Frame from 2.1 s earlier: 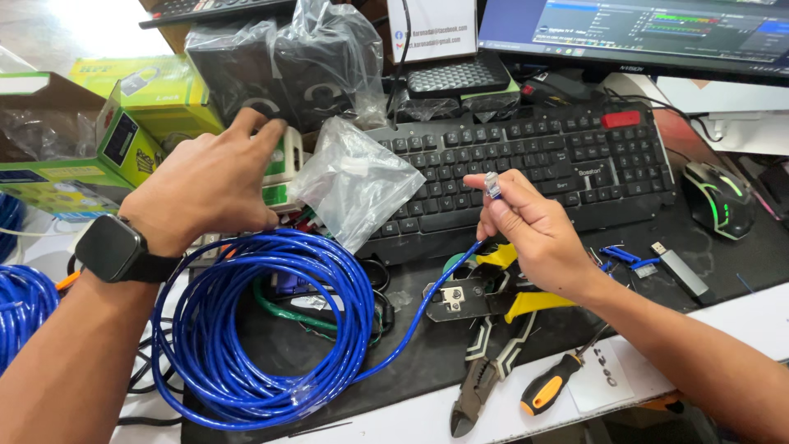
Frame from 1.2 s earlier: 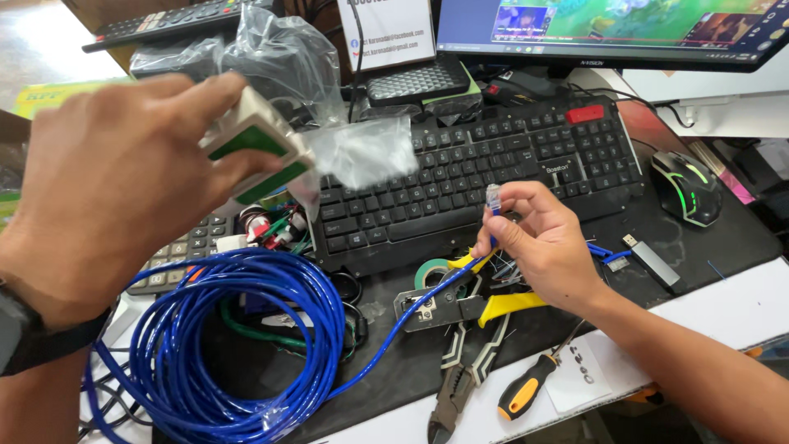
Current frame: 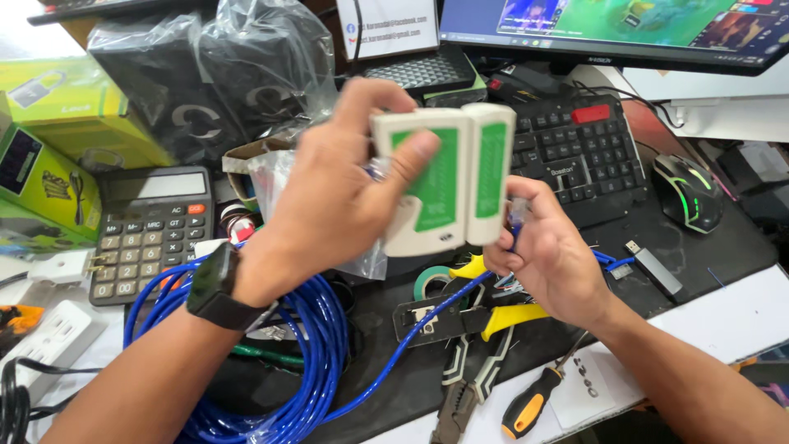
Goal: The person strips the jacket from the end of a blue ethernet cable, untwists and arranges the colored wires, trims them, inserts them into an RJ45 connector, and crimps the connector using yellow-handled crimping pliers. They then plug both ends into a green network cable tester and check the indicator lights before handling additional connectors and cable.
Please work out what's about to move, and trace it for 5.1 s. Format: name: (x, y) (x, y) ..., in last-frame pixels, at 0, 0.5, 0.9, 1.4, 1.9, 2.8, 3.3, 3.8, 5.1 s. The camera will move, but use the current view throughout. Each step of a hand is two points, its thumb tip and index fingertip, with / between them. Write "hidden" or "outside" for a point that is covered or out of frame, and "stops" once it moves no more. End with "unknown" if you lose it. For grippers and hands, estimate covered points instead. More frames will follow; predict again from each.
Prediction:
white and green network cable tester: (444, 179) (481, 148) (473, 158) (473, 160) (463, 170) (438, 256) (436, 130) (426, 82) (453, 142)
clear plastic bag: (314, 216) (314, 216) (261, 92) (265, 121) (266, 132) (253, 134) stops
coiled blue ethernet cable: (253, 355) (245, 359) (243, 360) (244, 357) (245, 358) (277, 357) (273, 353) (269, 369) (265, 349)
left hand: (435, 140)/(409, 108) (358, 192)/(337, 117) (236, 73)/(221, 30) (240, 171)/(237, 167) (233, 129)/(234, 117) (441, 181)/(427, 172) (397, 132)/(383, 129) (338, 87)/(380, 109) (450, 198)/(448, 180)
right hand: (543, 236)/(497, 191) (523, 197)/(492, 214) (517, 200)/(500, 229) (516, 205)/(487, 215) (507, 210)/(490, 220) (497, 246)/(470, 229) (521, 255)/(538, 208) (487, 201)/(490, 192) (485, 224)/(470, 220)

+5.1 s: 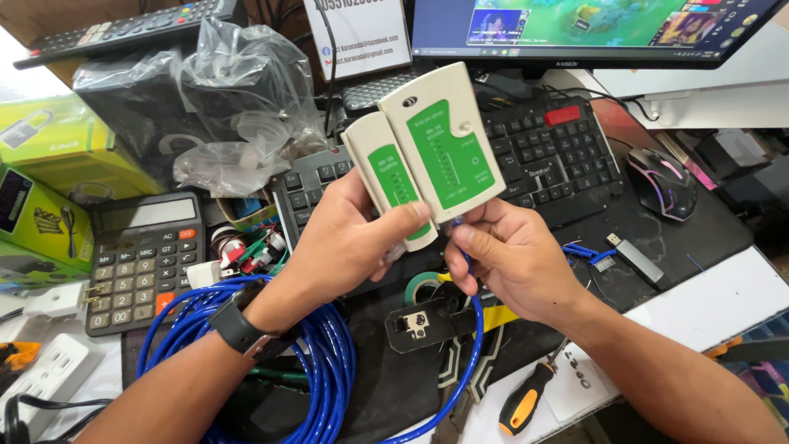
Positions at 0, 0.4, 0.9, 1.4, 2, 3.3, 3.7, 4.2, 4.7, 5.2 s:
white and green network cable tester: (425, 154) (427, 169) (416, 152) (389, 138) (402, 146) (424, 169) (422, 168) (479, 172) (480, 170) (493, 155)
left hand: (426, 207)/(425, 190) (432, 213)/(439, 204) (426, 197)/(426, 192) (401, 173)/(406, 186) (412, 187)/(420, 195) (435, 217)/(439, 216) (429, 208)/(436, 215) (458, 273)/(444, 168) (438, 230)/(430, 183) (419, 245)/(425, 238)
right hand: (463, 228)/(450, 225) (451, 240)/(435, 236) (462, 221)/(437, 218) (467, 226)/(440, 228) (483, 221)/(450, 234) (459, 245)/(440, 259) (488, 228)/(446, 196) (520, 170)/(474, 171) (511, 171)/(470, 179) (517, 173)/(485, 168)

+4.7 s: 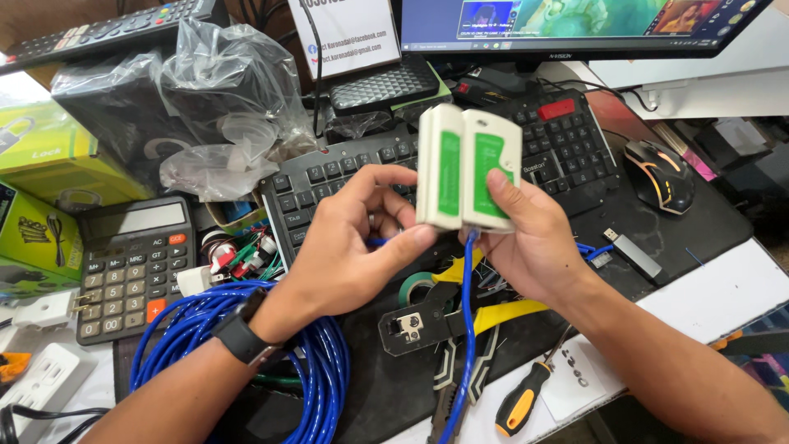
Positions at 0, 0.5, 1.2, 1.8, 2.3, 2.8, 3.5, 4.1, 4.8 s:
white and green network cable tester: (470, 169) (482, 154) (472, 165) (473, 168) (479, 166) (479, 168) (474, 178) (460, 161) (464, 163)
left hand: (426, 233)/(418, 184) (407, 248)/(415, 240) (402, 221)/(395, 197) (406, 226)/(395, 143) (411, 215)/(401, 148) (409, 219)/(404, 162) (404, 230)/(399, 130) (389, 206)/(395, 153) (396, 207)/(402, 147)
right hand: (501, 170)/(460, 179) (507, 172)/(475, 167) (484, 184)/(464, 168) (475, 201)/(460, 182) (473, 207)/(462, 184) (467, 217)/(460, 187) (460, 227)/(449, 206) (508, 198)/(518, 117) (505, 197)/(520, 124)

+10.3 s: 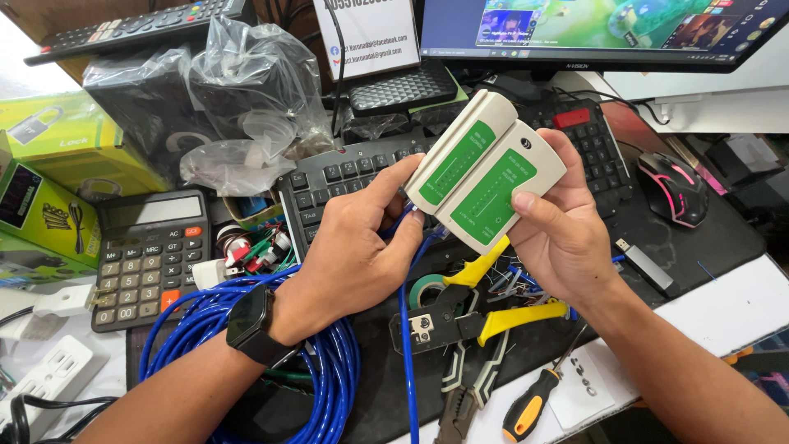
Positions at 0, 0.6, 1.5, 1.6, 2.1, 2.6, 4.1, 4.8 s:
white and green network cable tester: (485, 170) (489, 179) (493, 183) (492, 182) (508, 162) (493, 171) (470, 180) (421, 85)
coiled blue ethernet cable: (259, 363) (261, 362) (261, 363) (261, 363) (261, 362) (260, 363) (246, 373) (252, 402)
left hand: (419, 213)/(423, 154) (426, 222)/(425, 177) (431, 223)/(426, 220) (431, 222)/(421, 219) (426, 228)/(434, 211) (450, 235)/(449, 217) (466, 259)/(397, 135) (405, 158)/(397, 41)
right hand: (520, 198)/(538, 132) (526, 212)/(511, 157) (528, 215)/(510, 159) (528, 216)/(510, 158) (541, 202)/(530, 142) (532, 211)/(515, 154) (538, 198)/(509, 154) (486, 223)/(492, 182)

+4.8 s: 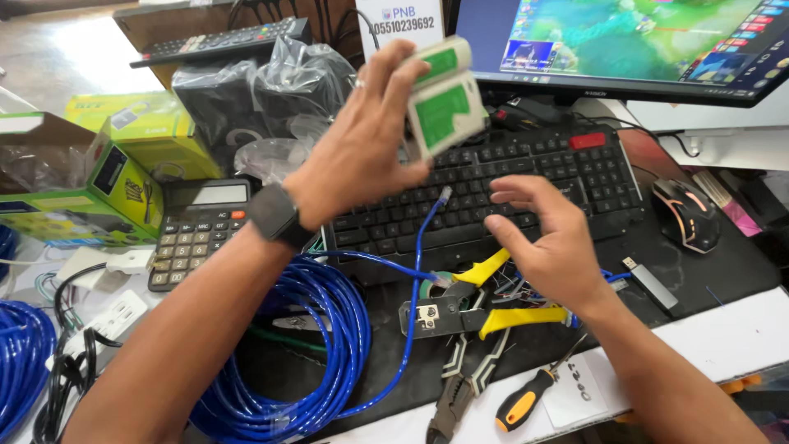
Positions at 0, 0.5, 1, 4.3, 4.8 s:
white and green network cable tester: (441, 99) (418, 62) (436, 71) hidden hidden
left hand: (425, 160)/(424, 63) (413, 127)/(409, 52) (417, 134)/(421, 61) outside outside
right hand: (491, 221)/(498, 185) (486, 228)/(490, 205) (475, 242)/(478, 219) outside outside

